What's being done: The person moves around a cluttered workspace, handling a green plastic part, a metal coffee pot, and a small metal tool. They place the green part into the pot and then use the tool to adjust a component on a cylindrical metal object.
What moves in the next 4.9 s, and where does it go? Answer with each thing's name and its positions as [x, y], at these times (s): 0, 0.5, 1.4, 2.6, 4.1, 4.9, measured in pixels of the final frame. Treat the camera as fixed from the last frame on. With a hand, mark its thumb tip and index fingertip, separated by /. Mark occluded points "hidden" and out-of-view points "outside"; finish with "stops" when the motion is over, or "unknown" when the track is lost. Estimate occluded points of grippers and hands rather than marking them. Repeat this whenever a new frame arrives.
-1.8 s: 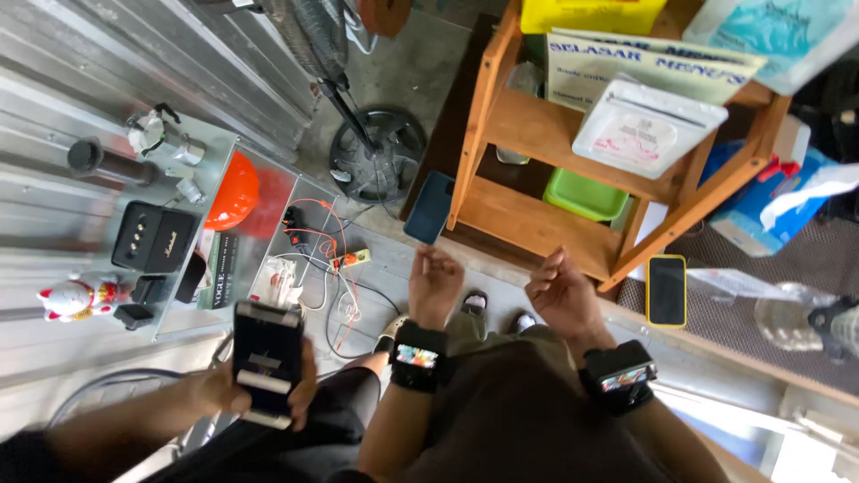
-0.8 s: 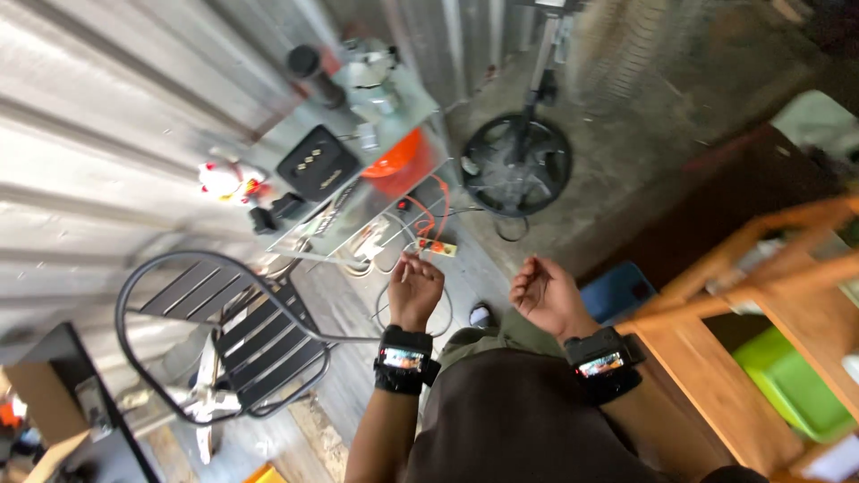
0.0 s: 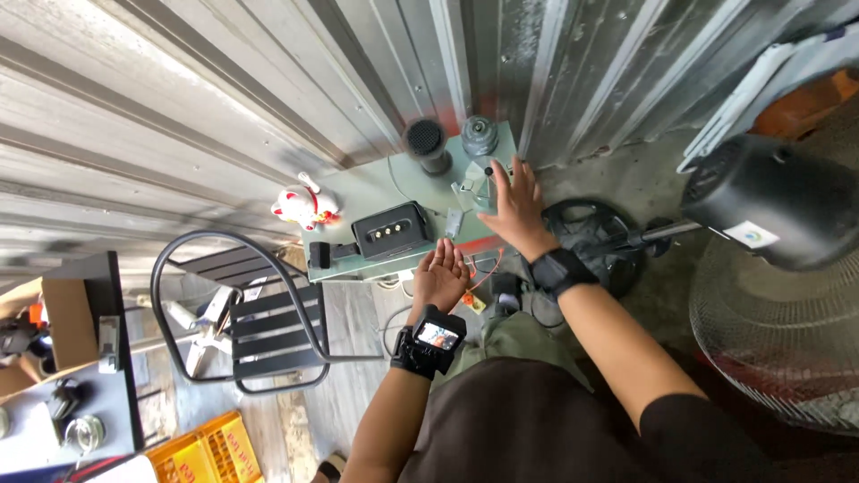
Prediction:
metal moka coffee pot: [476, 188] [475, 182] [487, 214] [474, 215] [486, 210] [478, 174]
left hand: [434, 251]/[441, 241] [435, 236]/[439, 228] [474, 200]/[500, 199] [456, 210]/[481, 207] [471, 196]/[506, 208] [462, 190]/[481, 196]
right hand: [481, 213]/[496, 161] [480, 199]/[481, 152] [518, 218]/[508, 166] [487, 213]/[495, 197] [482, 228]/[504, 174] [486, 189]/[486, 139]

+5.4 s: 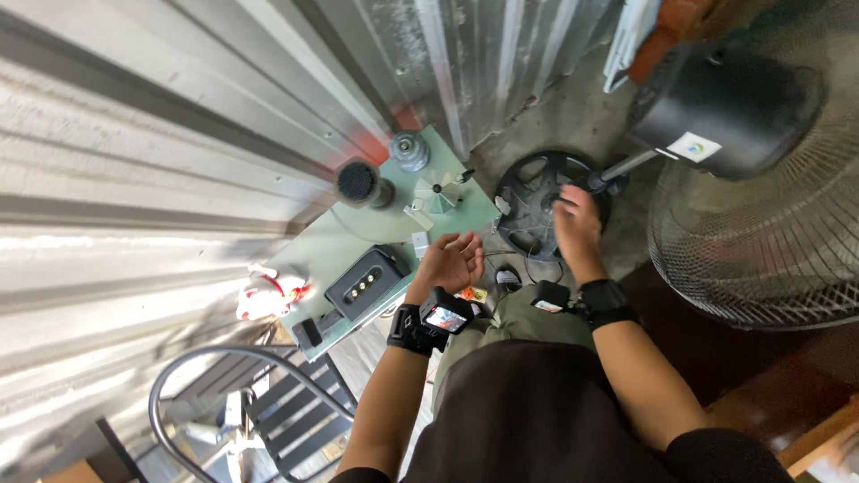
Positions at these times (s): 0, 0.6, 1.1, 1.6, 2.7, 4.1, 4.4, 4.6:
black pedestal fan: [765, 148] [796, 140] [788, 115] [788, 107] [696, 76] [596, 24] stops
left hand: [458, 234]/[470, 234] [562, 129]/[582, 128] [606, 81]/[617, 90] [622, 79]/[642, 85] [566, 76]/[586, 77] [742, 359]/[729, 360] [792, 282]/[800, 293] [766, 248]/[774, 257]
right hand: [558, 204]/[567, 186] [640, 144]/[663, 138] [632, 155]/[645, 147] [619, 155]/[636, 137] [572, 148]/[584, 130] [707, 286]/[695, 275] [791, 275]/[780, 263] [835, 258]/[824, 244]

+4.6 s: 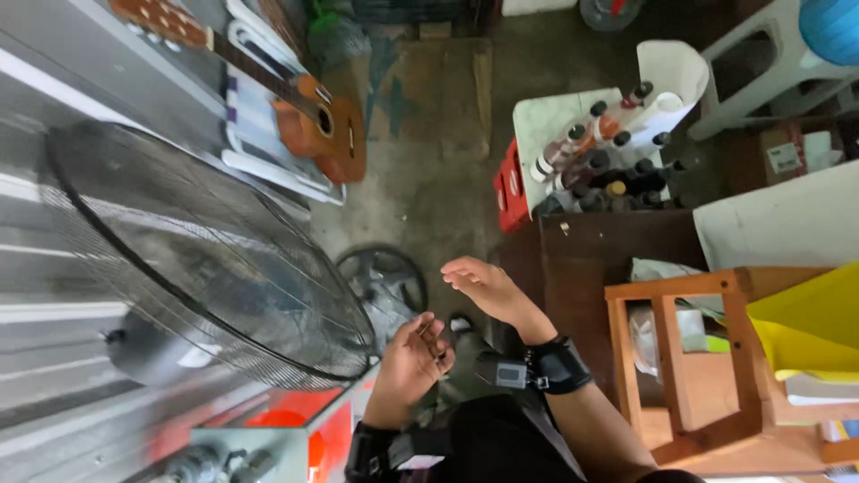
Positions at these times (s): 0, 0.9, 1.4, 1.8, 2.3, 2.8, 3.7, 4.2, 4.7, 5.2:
left hand: [416, 320]/[426, 319] [367, 193]/[373, 189] [329, 110]/[334, 102] [322, 8]/[330, 12] outside outside outside outside outside outside
right hand: [455, 280]/[446, 273] [362, 92]/[357, 103] [385, 14]/[378, 24] outside outside outside outside outside outside outside

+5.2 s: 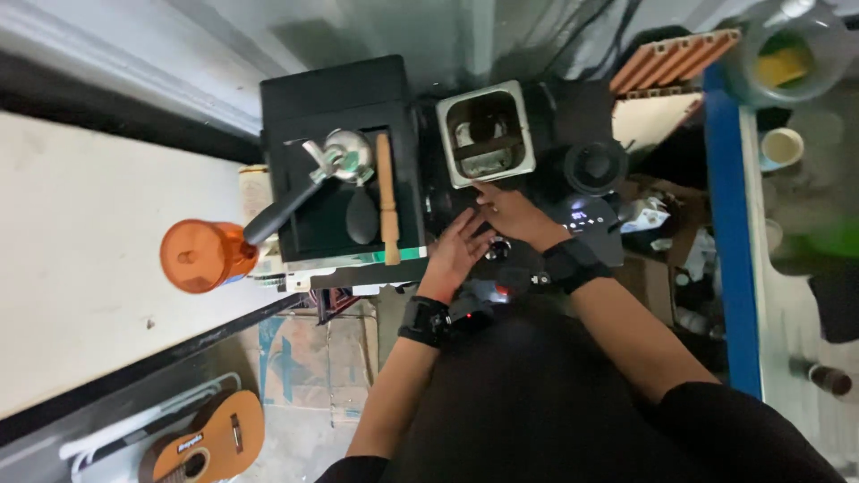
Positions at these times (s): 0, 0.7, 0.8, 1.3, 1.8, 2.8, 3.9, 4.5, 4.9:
left hand: [463, 219]/[474, 210] [526, 206]/[540, 206] [526, 205]/[539, 205] [515, 202]/[526, 205] [522, 195]/[531, 199] [535, 222]/[547, 212] [268, 479]/[276, 447] outside outside
right hand: [485, 210]/[477, 185] [628, 225]/[637, 209] [623, 228]/[632, 216] [621, 194]/[617, 192] [613, 207]/[608, 197] [616, 231]/[612, 225] [328, 422]/[327, 414] [190, 478]/[197, 475] outside

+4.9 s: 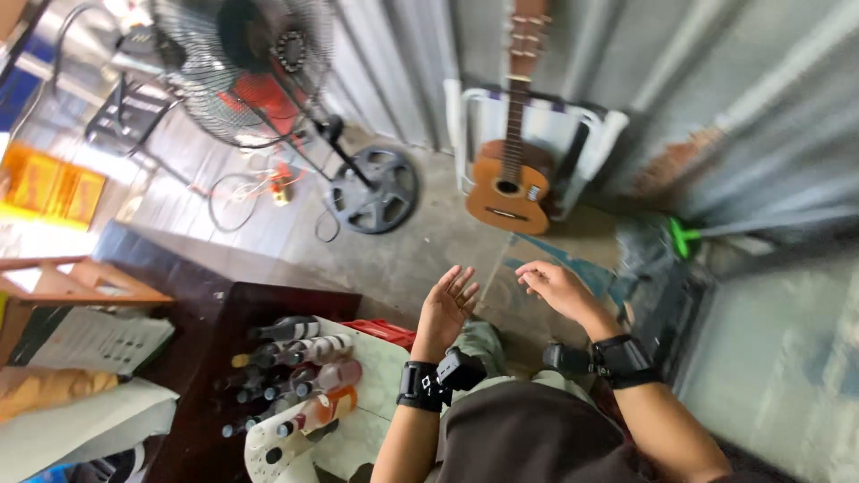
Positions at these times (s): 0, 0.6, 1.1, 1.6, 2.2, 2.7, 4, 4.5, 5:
metal moka coffee pot: hidden hidden [210, 44] [210, 44] [210, 44] [210, 44] [182, 46] [192, 99] [213, 179]
left hand: [444, 280]/[459, 266] [306, 219]/[315, 206] [196, 238]/[199, 228] [109, 217]/[115, 208] [104, 178]/[113, 171] [80, 127]/[90, 122] [144, 35]/[161, 39] [166, 61]/[181, 78] [175, 120]/[186, 144]
right hand: [526, 275]/[519, 275] [352, 180]/[349, 187] [204, 183]/[202, 191] [75, 147]/[72, 152] [102, 103]/[98, 106] [144, 71]/[141, 74] [143, 25]/outside [132, 68]/[161, 64] [151, 148]/[174, 152]

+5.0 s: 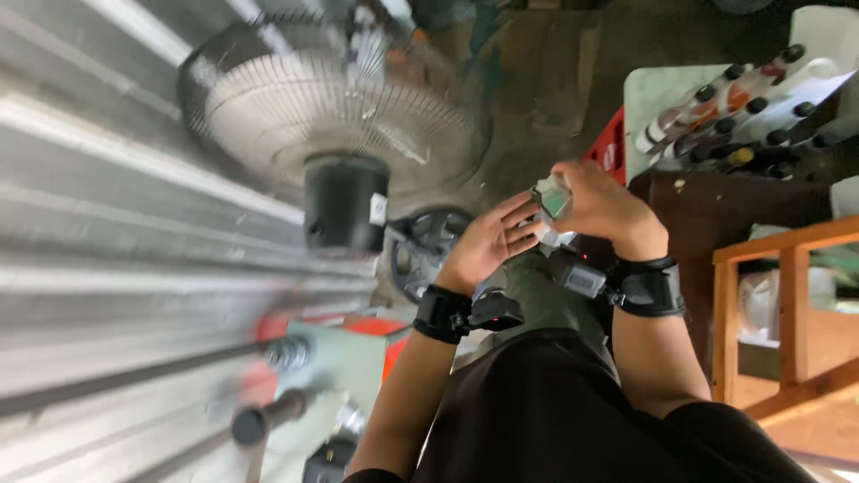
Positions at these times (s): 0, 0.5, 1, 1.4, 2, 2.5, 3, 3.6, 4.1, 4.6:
metal moka coffee pot: [552, 200] [603, 5] outside outside outside outside outside outside outside outside
left hand: [504, 206]/[530, 196] outside outside outside outside outside outside outside outside outside
right hand: [554, 227]/[555, 172] outside outside outside outside outside outside outside outside outside

